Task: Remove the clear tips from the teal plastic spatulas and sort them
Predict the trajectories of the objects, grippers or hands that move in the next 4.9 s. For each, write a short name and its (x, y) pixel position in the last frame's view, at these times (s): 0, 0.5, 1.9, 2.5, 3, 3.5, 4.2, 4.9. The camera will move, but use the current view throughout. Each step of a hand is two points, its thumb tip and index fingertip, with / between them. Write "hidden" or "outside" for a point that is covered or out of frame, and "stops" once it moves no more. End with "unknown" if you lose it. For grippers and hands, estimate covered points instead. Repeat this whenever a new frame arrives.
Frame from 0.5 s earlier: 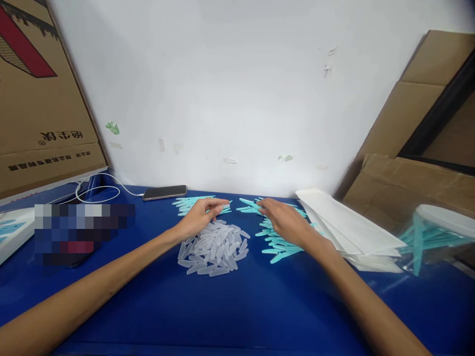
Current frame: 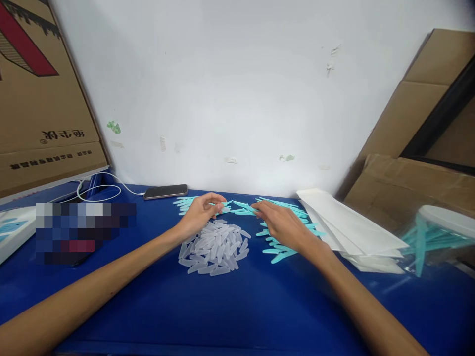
teal plastic spatula: (250, 208) (267, 213) (242, 217) (242, 202) (203, 199) hidden hidden hidden
clear plastic tip: (217, 206) (214, 205) (229, 215) (222, 203) hidden hidden hidden hidden
teal plastic spatula: hidden hidden hidden hidden hidden (272, 213) (251, 209) (246, 212)
clear plastic tip: hidden hidden hidden hidden hidden (219, 222) (224, 212) (224, 212)
left hand: (227, 205)/(226, 203) (224, 208)/(225, 201) (238, 216)/(235, 217) (222, 205)/(225, 205) (205, 208)/(206, 214) (222, 221)/(223, 224) (225, 209)/(226, 211) (226, 210)/(230, 211)
right hand: (261, 214)/(252, 211) (271, 214)/(268, 214) (248, 217)/(247, 224) (267, 203)/(264, 201) (279, 220)/(277, 220) (278, 213)/(280, 221) (261, 212)/(258, 210) (259, 214)/(254, 211)

